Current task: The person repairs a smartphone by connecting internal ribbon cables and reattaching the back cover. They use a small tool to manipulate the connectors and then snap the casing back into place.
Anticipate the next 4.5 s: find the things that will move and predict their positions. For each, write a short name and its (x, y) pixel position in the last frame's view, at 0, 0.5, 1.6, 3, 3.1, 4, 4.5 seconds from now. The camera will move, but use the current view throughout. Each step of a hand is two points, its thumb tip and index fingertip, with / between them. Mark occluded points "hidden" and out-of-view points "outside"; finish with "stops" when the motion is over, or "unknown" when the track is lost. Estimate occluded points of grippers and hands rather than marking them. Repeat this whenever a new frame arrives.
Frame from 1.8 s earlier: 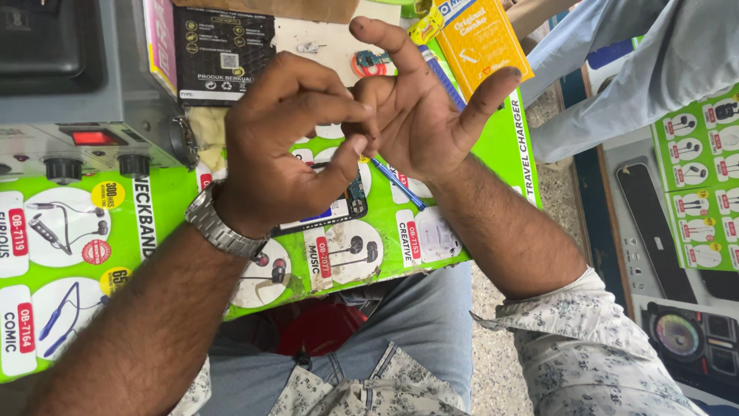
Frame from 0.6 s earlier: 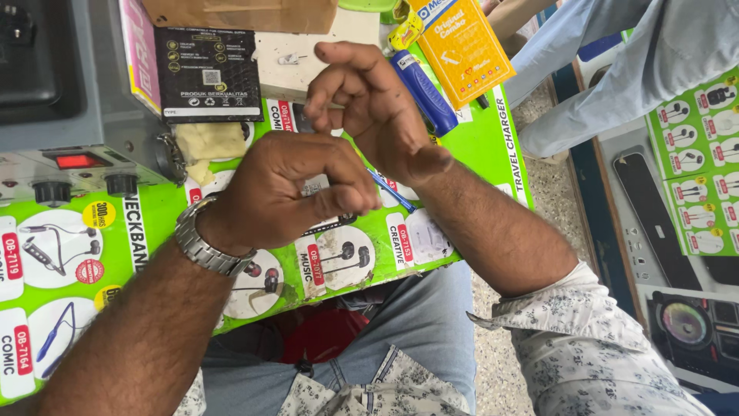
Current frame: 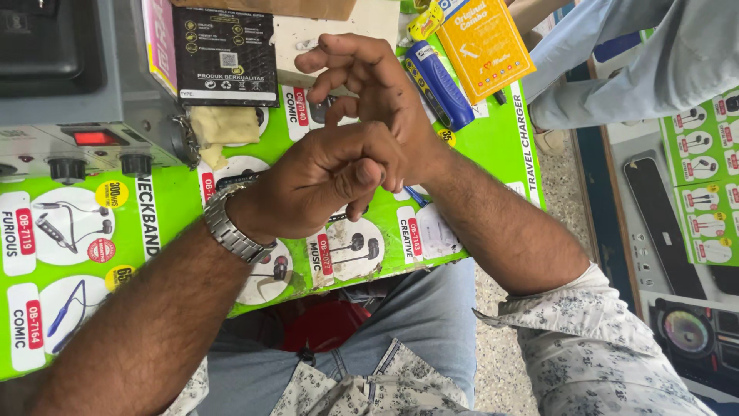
left hand: (366, 175)/(388, 188) (359, 172)/(370, 198) (352, 216)/(348, 210) (298, 146)/(306, 135) (298, 146)/(308, 132) (189, 203)/(193, 204) (165, 178)/(172, 182)
right hand: (356, 173)/(333, 48) (337, 169)/(336, 56) (462, 29)/(404, 27) (404, 37)/(382, 29) (378, 51)/(372, 42) (335, 76)/(350, 45) (329, 81)/(345, 50)

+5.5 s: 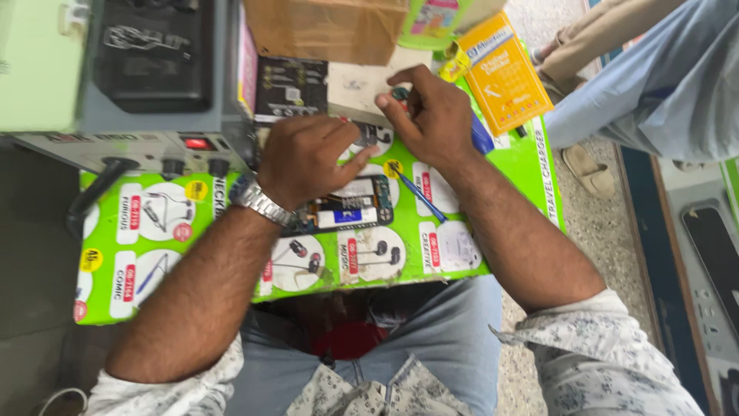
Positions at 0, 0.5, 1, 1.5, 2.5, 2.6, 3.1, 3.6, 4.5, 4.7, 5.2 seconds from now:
narrow black phone speaker cover: (146, 37) (146, 37) (146, 37) (146, 37) (146, 37) (146, 37) (146, 37) (188, 61) (223, 227) (227, 243) (219, 243)
left hand: (374, 149)/(351, 142) (366, 148)/(347, 135) (280, 250)/(255, 245) (213, 293)/(203, 295) (192, 276)/(188, 281) (191, 275)/(192, 281) (189, 275)/(189, 280) (185, 274)/(187, 278) (167, 271)/(169, 277) (172, 265)/(164, 248) (189, 268)/(168, 245)
right hand: (379, 100)/(395, 83) (340, 96)/(354, 73) (292, 92)/(303, 72) (254, 199)/(258, 186) (234, 67)/(246, 64) (237, 60)/(244, 53) (239, 43)/(262, 37) (229, 88)/(247, 56) (262, 233)/(264, 209) (253, 254)/(253, 230) (249, 247)/(242, 224)

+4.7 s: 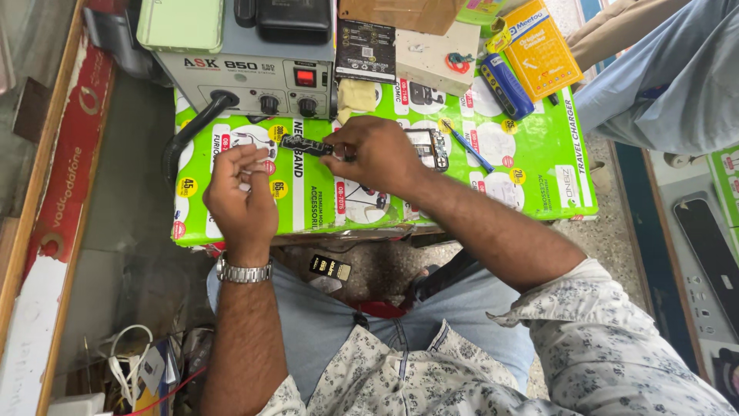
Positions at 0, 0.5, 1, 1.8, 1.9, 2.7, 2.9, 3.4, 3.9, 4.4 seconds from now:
narrow black phone speaker cover: (312, 146) (300, 149) (301, 151) (300, 143) (299, 143) (472, 89) (463, 100) (479, 102) (505, 128) (484, 136)
left hand: (258, 164)/(253, 149) (270, 171)/(256, 146) (267, 165)/(251, 149) (260, 172)/(250, 150) (260, 171)/(251, 151) (431, 128)/(424, 117) (439, 133)/(443, 122) (424, 151)/(433, 144) (425, 152)/(435, 142) (404, 91)/(417, 83)
right hand: (326, 165)/(328, 144) (317, 164)/(313, 143) (320, 161)/(310, 145) (320, 142)/(314, 131) (321, 142)/(314, 129) (465, 77)/(461, 69) (464, 86)/(461, 77) (469, 78)/(466, 73) (478, 116)/(477, 104) (476, 115)/(472, 103)

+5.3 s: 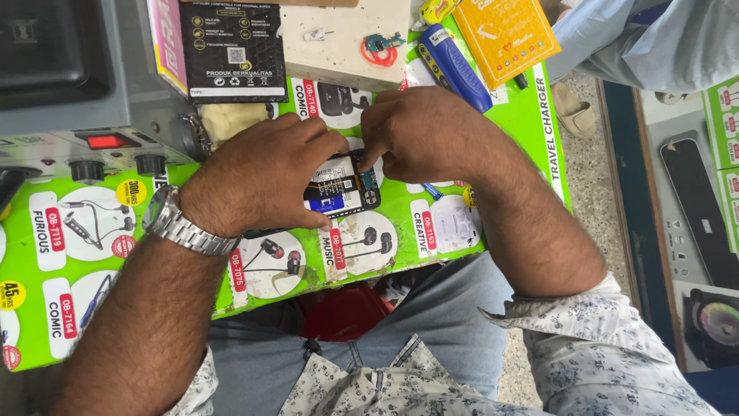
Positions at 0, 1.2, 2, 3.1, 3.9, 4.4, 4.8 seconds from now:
left hand: (321, 235)/(343, 147) (319, 229)/(343, 148) (314, 232)/(340, 148) (289, 113)/(254, 132) (280, 136)/(255, 141) stops
right hand: (391, 165)/(366, 169) (394, 174)/(374, 178) (389, 184)/(366, 181) (332, 210)/(305, 195) (307, 221)/(272, 224) (298, 237)/(281, 225) (293, 234)/(288, 224)

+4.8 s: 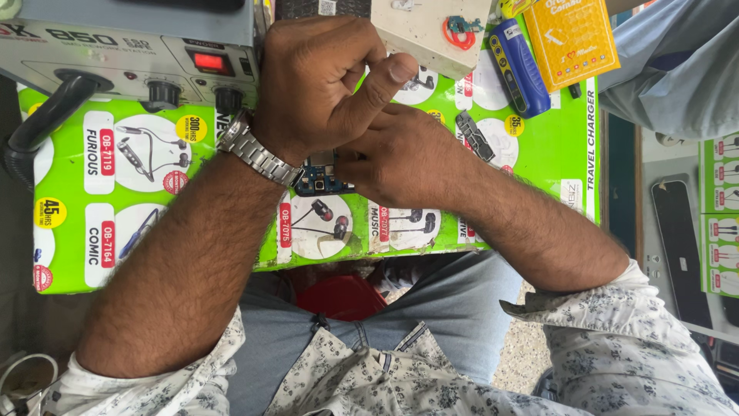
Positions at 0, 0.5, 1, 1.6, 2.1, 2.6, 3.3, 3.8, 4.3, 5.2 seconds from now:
narrow black phone speaker cover: (475, 136) (475, 136) (475, 136) (484, 134) (442, 99) (417, 61) (448, 132) (423, 167) (424, 166) (426, 160)
left hand: (410, 68)/(361, 79) (407, 62)/(366, 75) (404, 64)/(368, 77) (411, 74)/(375, 82) (423, 130)/(417, 99) (392, 77)/(381, 80) (395, 132)/(387, 122) (388, 145)/(379, 130) (385, 144)/(380, 128) (407, 205)/(410, 186)
right hand: (356, 185)/(356, 172) (356, 184)/(352, 171) (486, 137)/(473, 109) (484, 117)/(468, 87) (479, 96)/(475, 81) (453, 62)/(456, 48) (445, 165)/(453, 127) (429, 189)/(410, 134) (428, 194)/(416, 142) (422, 132)/(417, 123)

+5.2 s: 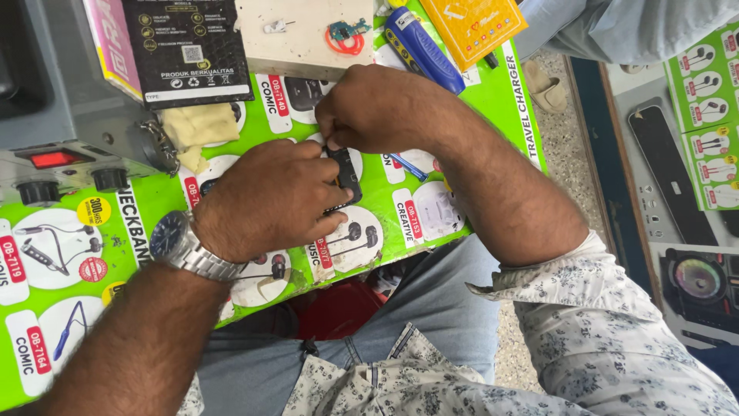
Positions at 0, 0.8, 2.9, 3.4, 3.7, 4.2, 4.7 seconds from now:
right hand: (335, 144)/(329, 136) (347, 153)/(337, 139) (296, 131)/(319, 109) (292, 134)/(313, 108) (294, 134)/(317, 106) (294, 131)/(313, 105) (289, 126)/(311, 102)

